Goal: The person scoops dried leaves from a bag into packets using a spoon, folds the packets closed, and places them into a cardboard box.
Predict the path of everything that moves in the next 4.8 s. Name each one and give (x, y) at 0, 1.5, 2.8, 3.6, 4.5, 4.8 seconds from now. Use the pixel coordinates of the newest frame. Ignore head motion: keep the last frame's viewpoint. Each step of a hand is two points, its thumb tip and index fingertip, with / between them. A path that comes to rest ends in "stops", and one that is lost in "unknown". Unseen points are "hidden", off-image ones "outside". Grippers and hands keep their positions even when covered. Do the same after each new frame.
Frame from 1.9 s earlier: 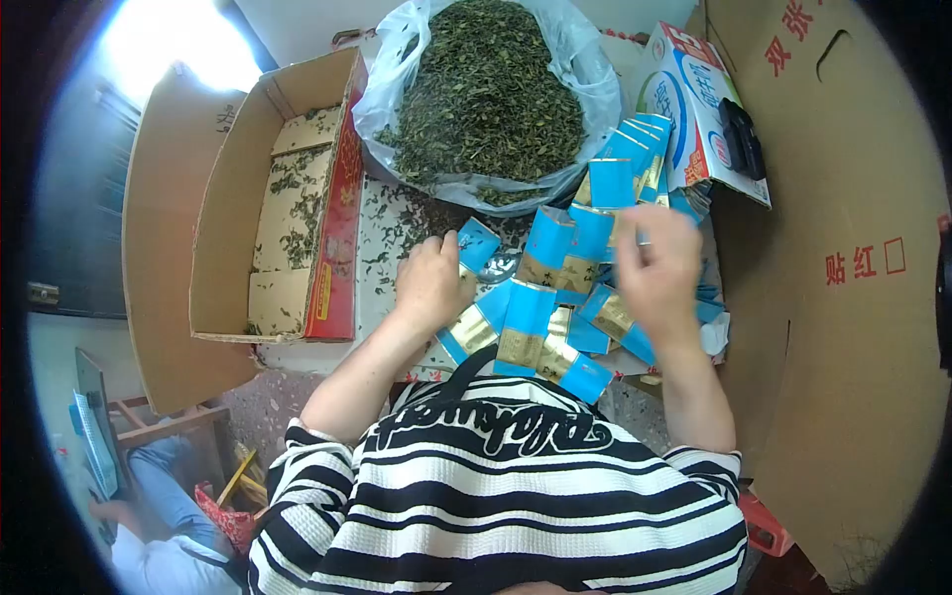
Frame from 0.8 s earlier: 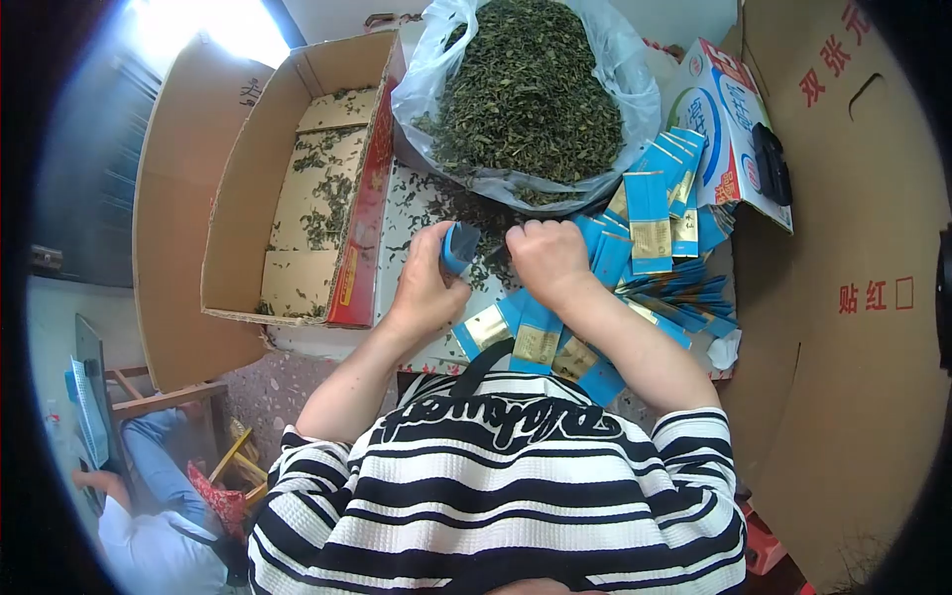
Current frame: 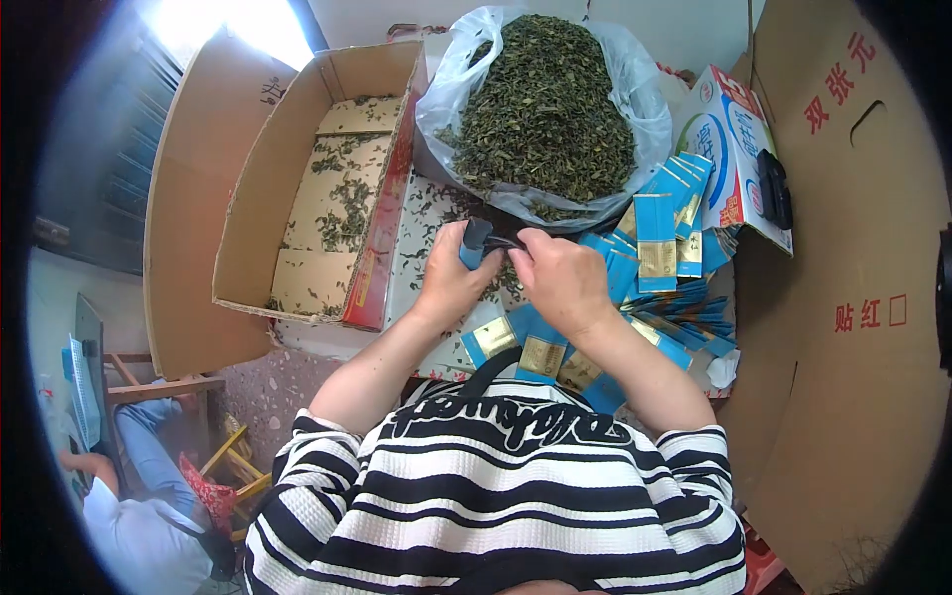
metal spoon: (506, 242) (563, 184) (541, 238) (562, 182) (578, 192) (586, 199)
blue and gold packet: (474, 245) (507, 227) (519, 248) (504, 250) (516, 230) (519, 224)
left hand: (496, 255)/(480, 233) (533, 255)/(503, 201) (526, 270)/(508, 217) (513, 274)/(493, 225) (527, 262)/(506, 209) (527, 257)/(509, 207)
right hand: (521, 257)/(522, 240) (595, 168)/(593, 175) (565, 277)/(555, 263) (600, 172)/(593, 179) (614, 193)/(609, 192) (622, 200)/(617, 199)

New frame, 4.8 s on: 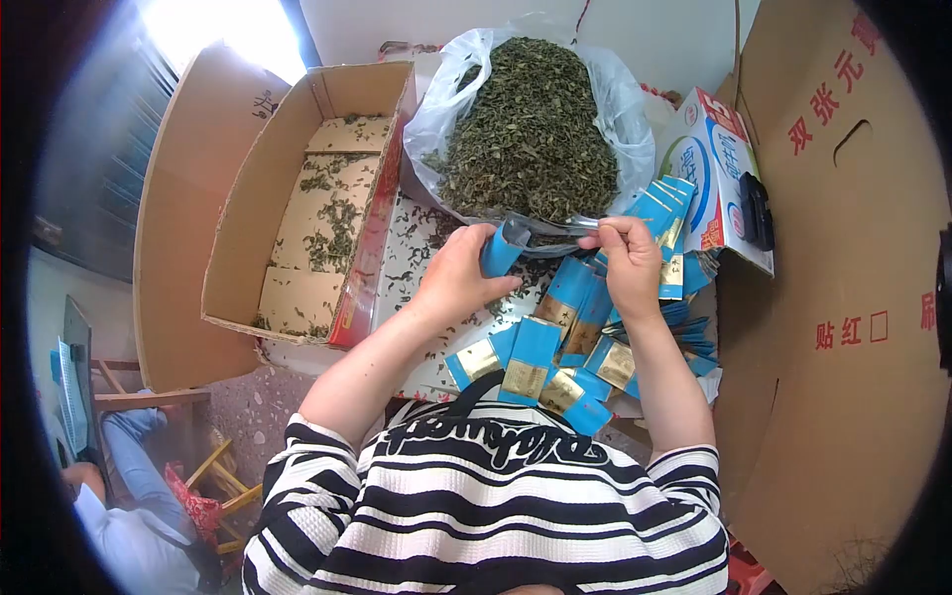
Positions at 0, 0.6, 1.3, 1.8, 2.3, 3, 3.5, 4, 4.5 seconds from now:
metal spoon: (568, 226) (545, 250) (539, 252) (565, 265) (554, 307) (563, 305) (568, 303) (594, 314) (583, 316)
blue and gold packet: (503, 250) (506, 258) (486, 273) (479, 274) (358, 90) (395, 88) (396, 77) (400, 86) (400, 86)
blue and gold packet: (480, 357) (480, 357) (480, 357) (480, 357) (480, 357) (480, 357) (480, 357) (502, 345) (490, 318)
left hand: (510, 282)/(493, 233) (509, 286)/(493, 236) (493, 297)/(477, 250) (494, 306)/(463, 241) (374, 117)/(350, 90) (395, 103)/(382, 82) (394, 83)/(387, 58) (488, 389)/(499, 354) (483, 334)/(483, 303)
right hand: (603, 226)/(599, 226) (568, 275)/(568, 267) (570, 299)/(565, 280) (593, 293)/(599, 284) (588, 332)/(591, 328) unknown

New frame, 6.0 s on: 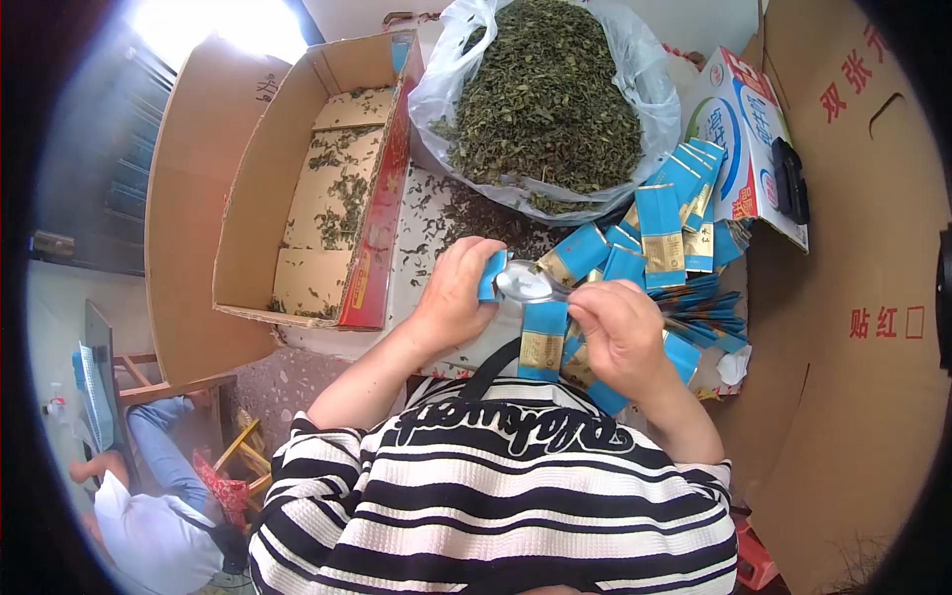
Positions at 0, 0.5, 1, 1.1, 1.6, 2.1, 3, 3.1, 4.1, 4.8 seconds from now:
metal spoon: (535, 286) (534, 279) (533, 194) (511, 180) (556, 188) (551, 175) (573, 169) (578, 170) (544, 208) (613, 182)
blue and gold packet: (491, 277) (494, 278) (492, 265) (493, 266) (494, 249) (498, 248) (505, 209) (506, 207) (517, 224) (519, 232)
left hand: (490, 287)/(499, 243) (516, 304)/(503, 257) (511, 281)/(484, 238) (514, 281)/(487, 237) (514, 268)/(485, 225) (516, 272)/(486, 227) (525, 242)/(493, 191) (527, 240)/(493, 189) (530, 255)/(502, 203) (525, 263)/(502, 210)
right hand: (574, 306)/(578, 298) (566, 272)/(567, 277) (579, 185)/(572, 195) (551, 169)/(545, 178) (590, 177)/(589, 182) (578, 173)/(579, 169) (605, 172)/(601, 167) (609, 174)/(606, 168) (572, 248)/(561, 231) (637, 179)/(640, 177)

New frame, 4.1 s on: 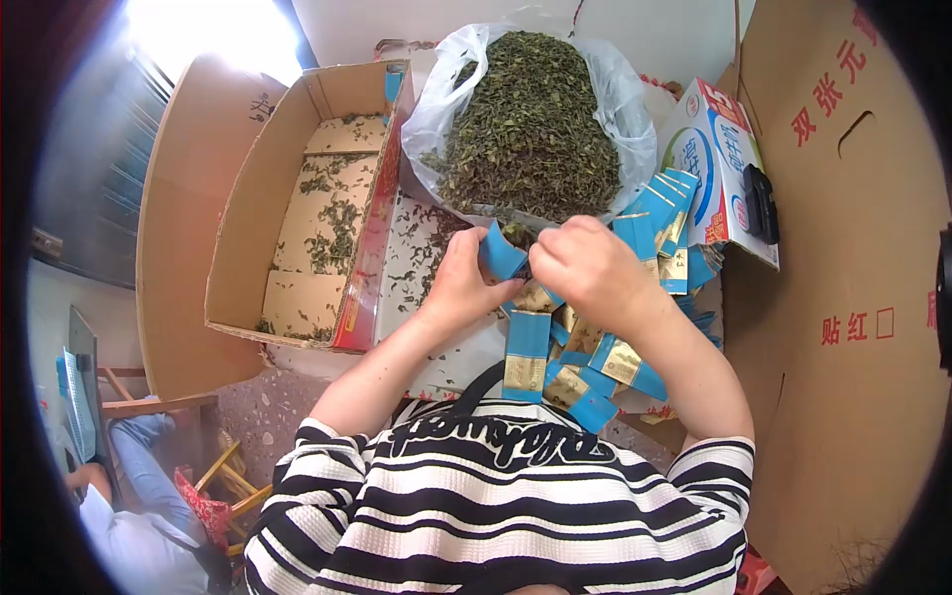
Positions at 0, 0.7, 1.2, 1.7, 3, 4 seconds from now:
metal spoon: (530, 238) (593, 213) (568, 196) (581, 214) (543, 248) (541, 313)
blue and gold packet: (501, 253) (503, 261) (502, 247) (501, 243) (484, 264) (350, 92)
left hand: (515, 282)/(488, 233) (510, 289)/(489, 239) (509, 283)/(488, 230) (509, 278)/(486, 225) (492, 292)/(471, 245) (369, 105)/(352, 85)
right hand: (555, 274)/(545, 259) (616, 210)/(618, 208) (593, 198)/(589, 197) (610, 218)/(605, 215) (586, 279)/(584, 268) (579, 333)/(578, 328)

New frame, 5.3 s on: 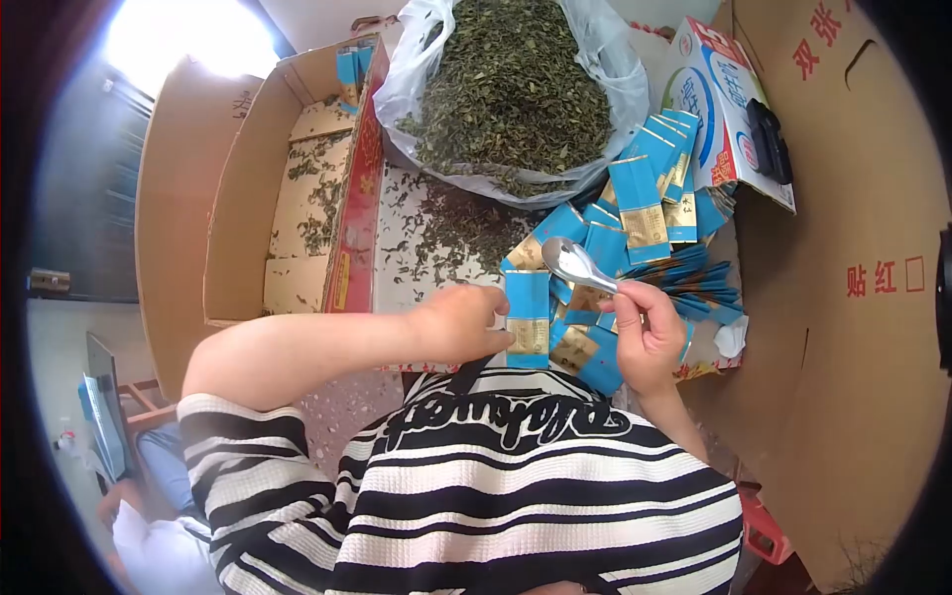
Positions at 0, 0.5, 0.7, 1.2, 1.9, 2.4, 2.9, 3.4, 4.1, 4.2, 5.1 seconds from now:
metal spoon: (580, 268) (579, 272) (576, 271) (561, 268) (521, 261) (557, 193) (536, 152) (540, 153) (553, 171) (555, 168) (512, 210)
blue and gold packet: (527, 318) (537, 317) (521, 306) (466, 272) (488, 264) (461, 235) (461, 237) (467, 213) (481, 197) (482, 198) (492, 232)
left hand: (508, 343)/(498, 315) (543, 336)/(513, 261) (521, 311)/(497, 259) (484, 294)/(486, 255) (480, 272)/(478, 231) (478, 252)/(452, 223) (475, 252)/(448, 222) (487, 238)/(456, 202) (502, 226)/(468, 190) (503, 227)/(467, 192) (510, 257)/(483, 214)
right hand: (618, 299)/(618, 287) (616, 302)/(617, 291) (613, 300)/(614, 290) (605, 295)/(604, 286) (550, 258)/(551, 252) (583, 178)/(579, 188) (564, 136)/(564, 142) (570, 145)/(567, 145) (588, 161)/(583, 159) (588, 159)/(581, 157) (551, 250)/(535, 230)

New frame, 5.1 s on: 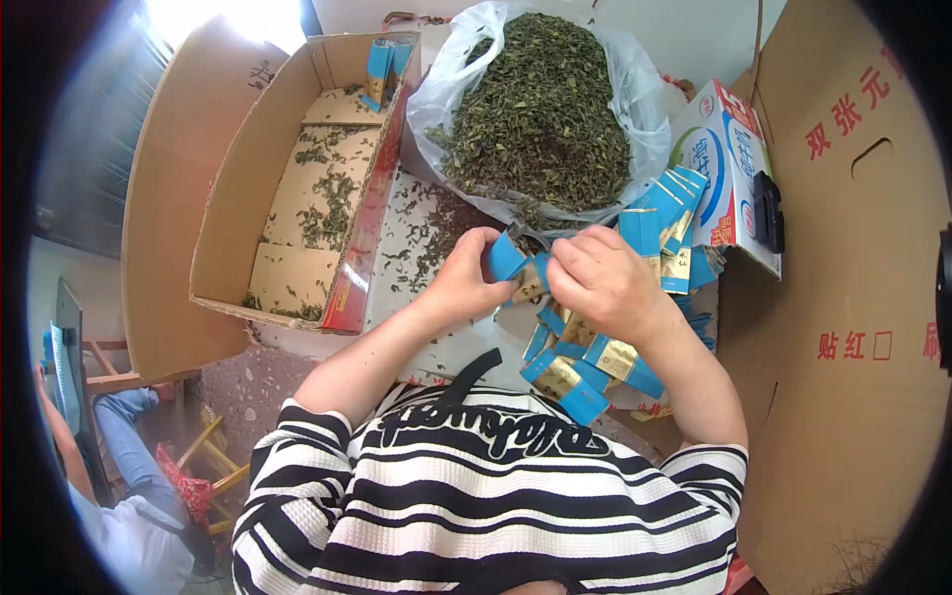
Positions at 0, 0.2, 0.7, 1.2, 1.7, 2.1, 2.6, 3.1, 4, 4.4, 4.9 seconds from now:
metal spoon: (538, 245) (551, 228) (598, 202) (572, 184) (583, 196) (577, 225) (545, 250) (528, 261) (581, 283) (575, 300) (579, 298)
blue and gold packet: (504, 259) (502, 251) (511, 254) (507, 242) (514, 239) (515, 244) (507, 257) (502, 264) (335, 47) (346, 73) (361, 67)
left hand: (517, 285)/(495, 239) (509, 279)/(489, 234) (515, 283)/(500, 235) (510, 275)/(490, 226) (523, 274)/(502, 227) (526, 279)/(507, 236) (513, 284)/(493, 233) (507, 290)/(490, 239) (364, 67)/(339, 27) (364, 79)/(340, 61) (364, 82)/(344, 59)
right hand: (568, 288)/(559, 268) (599, 264)/(593, 248) (622, 202)/(619, 200) (597, 187)/(593, 184) (611, 205)/(607, 200) (608, 239)/(606, 231) (572, 300)/(564, 277) (564, 308)/(555, 289) (626, 312)/(625, 304) (613, 327)/(617, 321) (615, 324)/(617, 319)

